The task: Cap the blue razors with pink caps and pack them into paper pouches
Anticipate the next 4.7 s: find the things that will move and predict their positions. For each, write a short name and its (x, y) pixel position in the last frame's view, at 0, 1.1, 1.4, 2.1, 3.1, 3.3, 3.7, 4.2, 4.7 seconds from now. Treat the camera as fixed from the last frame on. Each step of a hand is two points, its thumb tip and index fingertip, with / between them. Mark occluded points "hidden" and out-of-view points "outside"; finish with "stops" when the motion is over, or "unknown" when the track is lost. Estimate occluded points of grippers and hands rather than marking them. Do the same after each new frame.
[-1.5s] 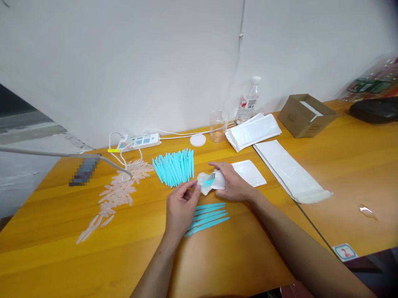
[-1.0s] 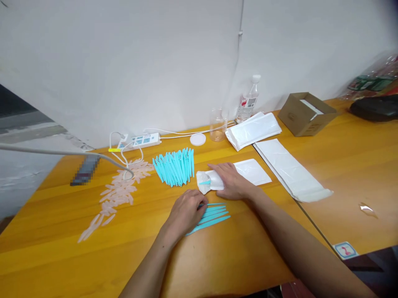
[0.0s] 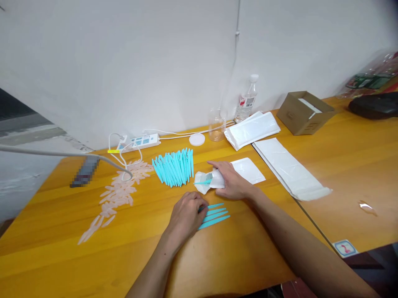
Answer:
white paper pouch: (239, 173) (240, 172) (239, 173) (239, 173) (239, 173) (238, 174) (240, 173) (204, 161) (218, 168)
blue razor: (214, 212) (214, 210) (173, 187) hidden hidden hidden hidden hidden hidden
blue razor: (211, 223) (211, 223) (211, 223) (211, 223) (198, 207) (177, 186) (183, 194) hidden hidden
left hand: (206, 208)/(210, 210) (204, 210)/(207, 210) (179, 189)/(174, 184) (206, 215)/(209, 215) (195, 216)/(196, 211) (183, 190)/(178, 186) (187, 195)/(187, 191) (219, 190)/(177, 156) (206, 169)/(207, 146)
right hand: (219, 188)/(207, 164) (219, 187)/(208, 163) (218, 189)/(207, 164) (219, 189)/(206, 165) (218, 190)/(206, 165) (217, 190)/(205, 165) (218, 189)/(207, 163) (198, 185)/(210, 141) (216, 188)/(216, 159)

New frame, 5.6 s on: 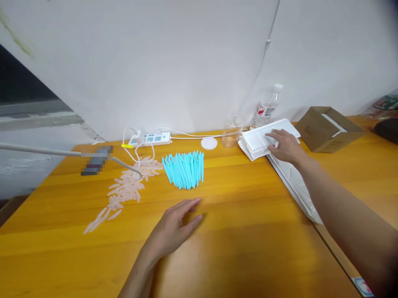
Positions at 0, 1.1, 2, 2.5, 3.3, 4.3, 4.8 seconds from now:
blue razor: hidden (189, 171) (192, 216) (200, 207) (203, 209) (199, 206) (199, 206)
blue razor: hidden hidden hidden hidden hidden (202, 165) (211, 199)
pink razor cap: hidden hidden (136, 200) (167, 210) (193, 210) (192, 205) (192, 205)
pink razor cap: hidden hidden hidden hidden hidden (115, 214) (129, 206)
left hand: (199, 216)/(202, 200) (147, 215)/(149, 214) (142, 197)/(141, 199) (162, 206)/(164, 204) (189, 211)/(190, 209) (111, 219)/(110, 217) (134, 211)/(133, 204)
right hand: (269, 145)/(265, 135) (192, 168)/(192, 170) (202, 215)/(200, 216) (205, 211)/(200, 211) (206, 209)/(203, 209) (203, 170)/(202, 171) (214, 202)/(214, 204)

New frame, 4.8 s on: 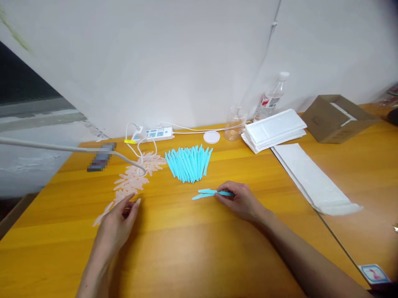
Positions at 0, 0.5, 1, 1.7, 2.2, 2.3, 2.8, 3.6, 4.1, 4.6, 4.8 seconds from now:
blue razor: (205, 196) (205, 196) (205, 196) (207, 200) (212, 191) stops
blue razor: (215, 192) (210, 193) (204, 189) (204, 187) (213, 200) (211, 198) (208, 196) stops
blue razor: hidden hidden hidden hidden hidden hidden (208, 160) (210, 160) (217, 168) (210, 193) (211, 194)
pink razor cap: (135, 199) (188, 197) (196, 193) (192, 193) (200, 204) (200, 202) (198, 199) stops
pink razor cap: hidden hidden hidden hidden hidden hidden hidden (114, 207) (121, 205) (164, 209) (187, 199)
left hand: (140, 203)/(138, 197) (185, 198)/(182, 197) (193, 196)/(193, 196) (190, 199)/(192, 198) (195, 209)/(200, 207) (197, 207)/(201, 204) (192, 203)/(195, 200) (114, 214)/(110, 213) (120, 209)/(119, 210) (163, 205)/(163, 201) (184, 201)/(181, 202)
right hand: (218, 194)/(218, 196) (216, 199)/(213, 198) (210, 195)/(208, 194) (212, 198)/(212, 199) (224, 197)/(223, 192) (221, 198)/(218, 192) (217, 193)/(214, 191) (209, 158)/(213, 160) (222, 171)/(218, 168) (214, 200)/(211, 197) (212, 202)/(209, 199)

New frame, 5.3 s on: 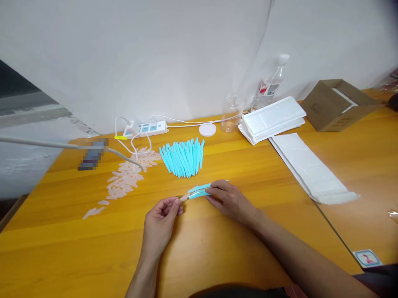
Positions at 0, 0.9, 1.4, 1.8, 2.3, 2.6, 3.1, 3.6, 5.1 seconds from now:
blue razor: hidden (201, 154) (201, 152) (202, 157) (204, 183) (204, 185) (209, 197) (208, 198) (201, 199)
pink razor cap: (185, 198) (194, 198) stops
pink razor cap: hidden hidden (102, 208) (161, 192) (182, 187) (189, 189) (200, 201) (196, 202) (194, 201)
left hand: (180, 201)/(178, 201) (114, 206)/(110, 203) (101, 216)/(100, 215) (162, 198)/(163, 190) (180, 188)/(180, 186) (184, 190)/(184, 188) (194, 207)/(196, 203) (192, 207)/(193, 205) (128, 207)/(127, 206)
right hand: (208, 196)/(204, 194) (207, 189)/(207, 190) (200, 159)/(203, 165) (203, 156)/(204, 159) (212, 182)/(214, 190) (210, 184)/(212, 191) (219, 198)/(215, 199) (217, 195)/(214, 195) (213, 185)/(206, 182)

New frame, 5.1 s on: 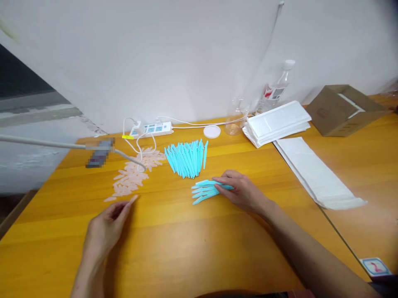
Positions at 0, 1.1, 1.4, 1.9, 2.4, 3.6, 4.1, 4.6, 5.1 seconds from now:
blue razor: (213, 183) (208, 200) (209, 203) (209, 201) (213, 201) stops
blue razor: (205, 155) (205, 155) (205, 155) (205, 155) (204, 155) (212, 190) stops
pink razor cap: (133, 199) (196, 204) stops
pink razor cap: hidden hidden hidden hidden (116, 196) (183, 198) (182, 195) (184, 191) (194, 194)
left hand: (133, 205)/(132, 204) (192, 210)/(194, 207) (195, 213)/(199, 206) (194, 211)/(195, 208) (122, 197)/(118, 194) (180, 203)/(184, 197) (181, 197)/(182, 192) (181, 193)/(181, 192) (192, 196)/(192, 194)
right hand: (218, 186)/(211, 182) (213, 203)/(207, 201) (212, 205)/(210, 204) (215, 205)/(209, 195) (206, 154)/(210, 155) (216, 192)/(213, 189) stops

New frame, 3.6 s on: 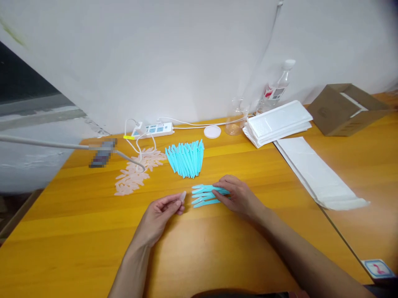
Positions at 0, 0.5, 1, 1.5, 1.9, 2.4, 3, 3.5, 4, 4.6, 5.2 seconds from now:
blue razor: (211, 190) (211, 188) (212, 189) (211, 190) (209, 207) (209, 207) (214, 206) stops
blue razor: hidden hidden hidden hidden hidden hidden (200, 161) (213, 162) (210, 182) (213, 181) (221, 171)
pink razor cap: (183, 197) (182, 194) (184, 190) (193, 193) (195, 209) (198, 209) stops
left hand: (180, 202)/(184, 196) (181, 196)/(182, 192) (181, 192)/(181, 191) (192, 195)/(192, 194) (197, 211)/(201, 206) (194, 217)/(197, 210) (136, 190)/(135, 187) (127, 195)/(126, 191) (123, 197)/(123, 197) (130, 198)/(130, 196) (187, 207)/(191, 203)
right hand: (216, 191)/(212, 189) (216, 191)/(214, 189) (216, 191)/(213, 189) (215, 192)/(213, 190) (214, 208)/(213, 209) (216, 208)/(217, 211) (195, 163)/(199, 168) (218, 166)/(210, 164) (221, 181)/(218, 188) (223, 181)/(219, 186) (231, 173)/(228, 176)

